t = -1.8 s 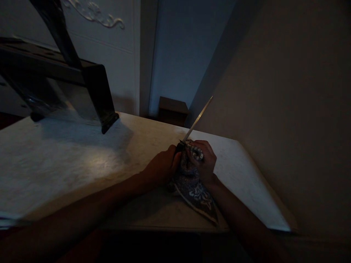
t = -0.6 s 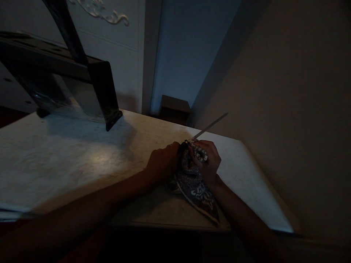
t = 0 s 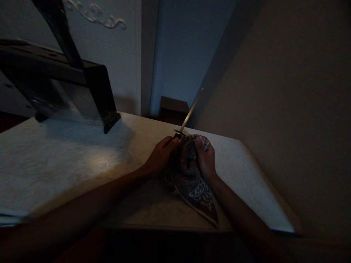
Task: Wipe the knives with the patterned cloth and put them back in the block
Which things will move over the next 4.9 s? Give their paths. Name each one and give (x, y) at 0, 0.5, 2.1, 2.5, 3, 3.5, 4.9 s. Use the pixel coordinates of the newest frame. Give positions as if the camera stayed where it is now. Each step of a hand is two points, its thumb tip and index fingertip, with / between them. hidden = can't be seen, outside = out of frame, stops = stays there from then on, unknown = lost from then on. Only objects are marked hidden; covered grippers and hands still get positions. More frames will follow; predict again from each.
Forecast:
slim knife with contoured black handle: (183, 126) (169, 118) (198, 131) (208, 131) (202, 129) (207, 130) (210, 132)
left hand: (180, 139)/(177, 149) (181, 139)/(180, 143) (187, 154)/(182, 146) (189, 167)/(185, 146) (175, 162)/(179, 160) (172, 159)/(173, 159) (178, 157)/(185, 149)
right hand: (196, 140)/(193, 139) (207, 137)/(188, 138) (187, 149)/(188, 148) (191, 145)/(193, 143) (185, 148)/(185, 145) (186, 149)/(188, 145) (187, 145)/(186, 141)

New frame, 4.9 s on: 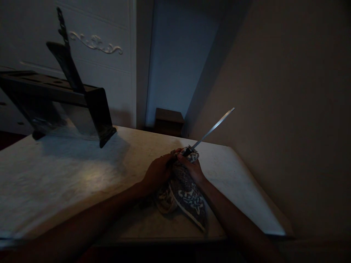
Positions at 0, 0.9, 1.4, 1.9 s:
left hand: (172, 167)/(178, 159) (177, 161)/(172, 173) (180, 162)/(175, 169) (177, 166)/(170, 162)

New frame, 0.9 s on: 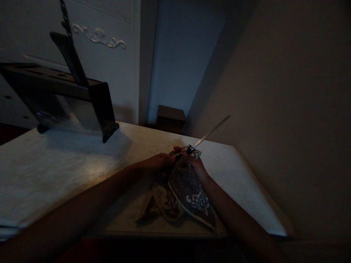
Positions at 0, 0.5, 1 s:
left hand: (180, 158)/(174, 170) (183, 159)/(177, 166) (179, 163)/(172, 159)

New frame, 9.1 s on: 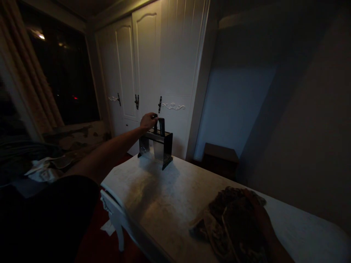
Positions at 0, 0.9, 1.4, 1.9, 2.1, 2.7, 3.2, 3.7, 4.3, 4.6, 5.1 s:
patterned cloth: (230, 223) (232, 226) (228, 226) (214, 205) (203, 193) (185, 189) (221, 207) (314, 256) outside stops
left hand: (158, 119)/(157, 117) (150, 118)/(151, 114) (166, 143)/(169, 142) (195, 186)/(200, 187) (195, 187)/(199, 185) (196, 187)/(199, 185) (196, 187)/(198, 185) (196, 188)/(198, 187) (196, 188)/(198, 187) (196, 188)/(196, 189) (194, 185)/(195, 186)
right hand: (242, 197)/(240, 192) (242, 193)/(237, 191) (242, 189)/(238, 192) (246, 188)/(240, 192) (248, 187)/(242, 188) (206, 229)/(211, 196) (228, 229)/(227, 208) outside/(312, 253) outside (266, 233)/(253, 224) (224, 201)/(220, 199)

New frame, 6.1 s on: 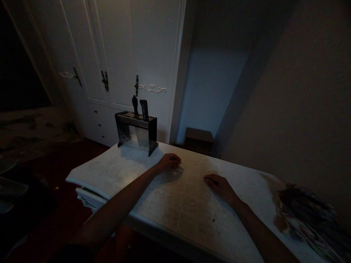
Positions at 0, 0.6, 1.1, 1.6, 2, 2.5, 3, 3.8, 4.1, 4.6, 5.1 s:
left hand: (182, 163)/(180, 161) (182, 164)/(180, 163) (182, 164)/(179, 164) (182, 165)/(179, 164) (181, 165)/(179, 164) (180, 163)/(177, 162) (177, 162)/(175, 162) (142, 120)/(139, 115) (147, 119)/(140, 113) (148, 117)/(143, 113) (148, 115)/(143, 114)

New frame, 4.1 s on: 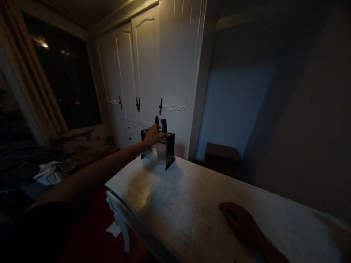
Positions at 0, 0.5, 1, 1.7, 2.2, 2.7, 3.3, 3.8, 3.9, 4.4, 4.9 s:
patterned cloth: outside outside outside outside outside outside outside outside outside outside (228, 206)
broad-bladed knife with black handle: (164, 141) (164, 142) (163, 141) (161, 131) (160, 116) (163, 112) (210, 151) (213, 161) (210, 163) (207, 170) (207, 166)
left hand: (166, 135)/(161, 130) (168, 133)/(163, 130) (168, 131)/(164, 131) (166, 121)/(162, 121) (165, 104)/(159, 102) (171, 96)/(164, 95) (215, 135)/(205, 133) (201, 153)/(198, 153) (198, 157)/(195, 157) (192, 167)/(190, 165) (191, 170)/(189, 166)
right hand: (223, 209)/(218, 208) (223, 209)/(218, 208) (223, 209)/(218, 207) (223, 208)/(217, 207) (224, 208)/(217, 207) (224, 209)/(217, 207) (241, 198)/(234, 194) outside outside outside (237, 181)/(234, 183)

